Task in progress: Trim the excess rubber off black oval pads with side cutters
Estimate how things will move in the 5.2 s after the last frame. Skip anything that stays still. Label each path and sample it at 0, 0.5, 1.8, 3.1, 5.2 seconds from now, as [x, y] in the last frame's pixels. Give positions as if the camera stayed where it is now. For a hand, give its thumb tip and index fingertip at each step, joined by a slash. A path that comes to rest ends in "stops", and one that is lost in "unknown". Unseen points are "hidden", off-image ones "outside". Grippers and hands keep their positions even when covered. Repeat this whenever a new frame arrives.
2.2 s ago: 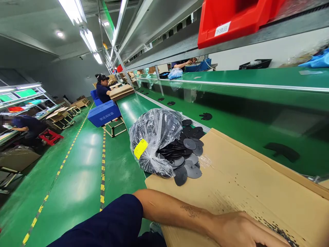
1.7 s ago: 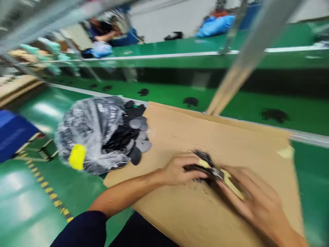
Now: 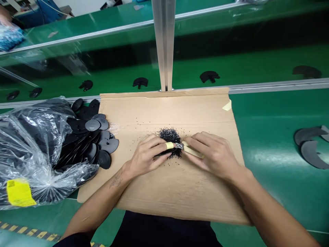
yellow-handled side cutters: [188, 149] [189, 157] [189, 149] [198, 133] hidden
black oval pad assembly: [166, 152] [168, 151] [172, 152] [161, 136] [96, 83]
black curved piece with stem: [86, 85] [86, 85] [86, 85] [86, 85] [78, 65]
left hand: [171, 152]/[174, 145] [170, 152]/[168, 145] [167, 150]/[174, 143] [151, 125]/[161, 131] [83, 71]/[83, 71]
right hand: [186, 145]/[183, 141] [183, 151]/[180, 149] [187, 144]/[184, 140] [195, 133]/[194, 129] unknown

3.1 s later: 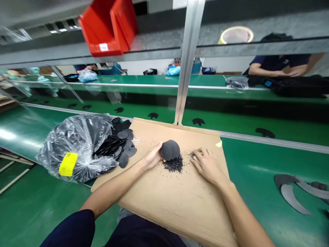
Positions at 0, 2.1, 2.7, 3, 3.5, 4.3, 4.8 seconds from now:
yellow-handled side cutters: [195, 157] hidden [199, 152] stops
black oval pad assembly: [170, 150] [136, 111] stops
black curved piece with stem: [119, 110] [130, 101] [185, 159] [185, 160] [194, 150] [195, 155] [187, 157]
black oval pad: hidden hidden hidden hidden [123, 128] [176, 149] [179, 155]
left hand: [166, 141]/[170, 149] [129, 103]/[129, 103] [177, 156]/[177, 158] [181, 160]/[176, 164] [122, 133]/[123, 127] [181, 149]/[179, 145] [180, 157]/[179, 146]

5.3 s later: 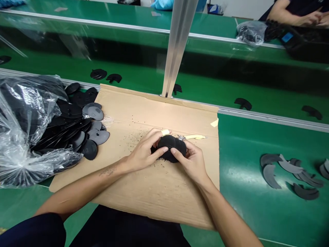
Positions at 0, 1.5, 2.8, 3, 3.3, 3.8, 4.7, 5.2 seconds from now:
yellow-handled side cutters: [191, 137] [191, 137] [191, 137] [191, 137] [191, 137] [191, 137] [184, 138] [180, 139]
black curved piece with stem: [173, 148] [166, 151] [165, 153] [167, 154] [165, 155] [164, 156] [153, 145] [149, 140]
black oval pad: [166, 147] [165, 153] [164, 155] [166, 157] [165, 157] [164, 159] [153, 146] [148, 141]
left hand: [167, 146]/[173, 132] [168, 155]/[173, 144] [168, 156]/[170, 152] [168, 156]/[173, 149] [168, 155]/[171, 150] [166, 155]/[171, 155] unknown
right hand: [171, 146]/[171, 145] [172, 153]/[168, 151] [170, 155]/[166, 155] [171, 155]/[167, 156] [171, 156]/[166, 155] [168, 158]/[164, 156] unknown

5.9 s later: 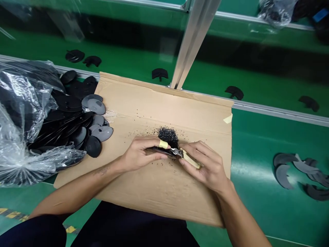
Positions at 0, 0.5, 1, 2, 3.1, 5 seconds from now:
yellow-handled side cutters: [186, 156] [188, 152] [188, 156] [187, 156] [190, 151] [199, 134]
black curved piece with stem: [164, 151] [162, 151] [164, 150] [168, 155] [168, 153] [102, 60]
black oval pad: [164, 152] [161, 153] [163, 152] [168, 158] [168, 154] [102, 60]
black curved piece with stem: [93, 60] [93, 60] [93, 60] [93, 60] [93, 60] [87, 38]
left hand: [169, 156]/[170, 148] [170, 158]/[173, 147] [166, 153]/[166, 145] [165, 155]/[171, 149] [165, 154]/[173, 146] [89, 43]/[92, 40]
right hand: [181, 156]/[179, 145] [183, 152]/[182, 143] [179, 158]/[182, 147] [184, 154]/[179, 145] [190, 146]/[185, 140] [197, 135]/[195, 127]

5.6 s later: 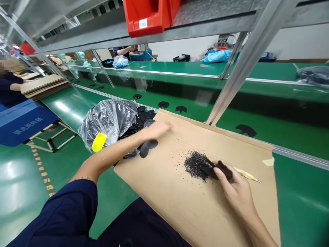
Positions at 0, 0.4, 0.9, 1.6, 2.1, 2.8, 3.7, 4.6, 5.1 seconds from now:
yellow-handled side cutters: [243, 173] [243, 173] [243, 173] [243, 173] [243, 173] [243, 173] [243, 173] [210, 177] [211, 177]
black curved piece with stem: [220, 170] [220, 169] [207, 172] [204, 169] [202, 175] [201, 175] [200, 173] [194, 164] [193, 166]
black oval pad: hidden [169, 129] [199, 171] [201, 176] [200, 183] [199, 183] [199, 181] [191, 170] [191, 172]
left hand: [170, 136]/[173, 137] [170, 133]/[168, 133] [200, 168]/[193, 166] [202, 174]/[201, 166] [203, 185]/[210, 175] [199, 179]/[206, 174] [203, 183]/[206, 175] [199, 175]/[199, 168] [199, 177]/[199, 170]
right hand: [216, 166]/[212, 163] [214, 168]/[213, 162] [205, 174]/[203, 174] [204, 173]/[208, 184] [207, 183]/[200, 180] [204, 183]/[197, 179] [202, 181]/[198, 177] [210, 182]/[205, 169] [211, 183]/[208, 169]

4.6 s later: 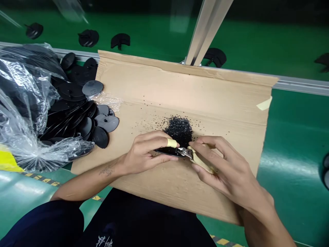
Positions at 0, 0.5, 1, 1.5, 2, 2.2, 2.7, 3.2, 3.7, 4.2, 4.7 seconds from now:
yellow-handled side cutters: [195, 157] [197, 157] [201, 152] [204, 152] [207, 171] [217, 175] [201, 159] [201, 159] [203, 156] [225, 131] [227, 129]
black curved piece with stem: [169, 150] [169, 152] [172, 153] [173, 151] [177, 154] [181, 158] [180, 158] [180, 160] [182, 158] [162, 123] [147, 38]
black oval pad: [168, 152] [168, 154] [171, 154] [172, 152] [177, 156] [181, 160] [180, 162] [180, 163] [182, 160] [162, 123] [147, 38]
left hand: [179, 159]/[180, 146] [180, 159]/[180, 148] [178, 154]/[182, 145] [180, 155]/[183, 145] [175, 153]/[184, 146] [174, 151]/[185, 148] [174, 152]/[184, 148] [175, 154]/[185, 151] [176, 158]/[191, 151] [145, 104]/[163, 115] [146, 39]/[146, 30]
right hand: [196, 160]/[188, 144] [198, 159]/[193, 147] [201, 152]/[197, 143] [204, 150]/[200, 141] [195, 163]/[195, 161] [204, 165]/[203, 158] [198, 154]/[196, 145] [201, 154]/[195, 147] [203, 151]/[195, 142] [221, 131]/[221, 123] [227, 127]/[224, 119]

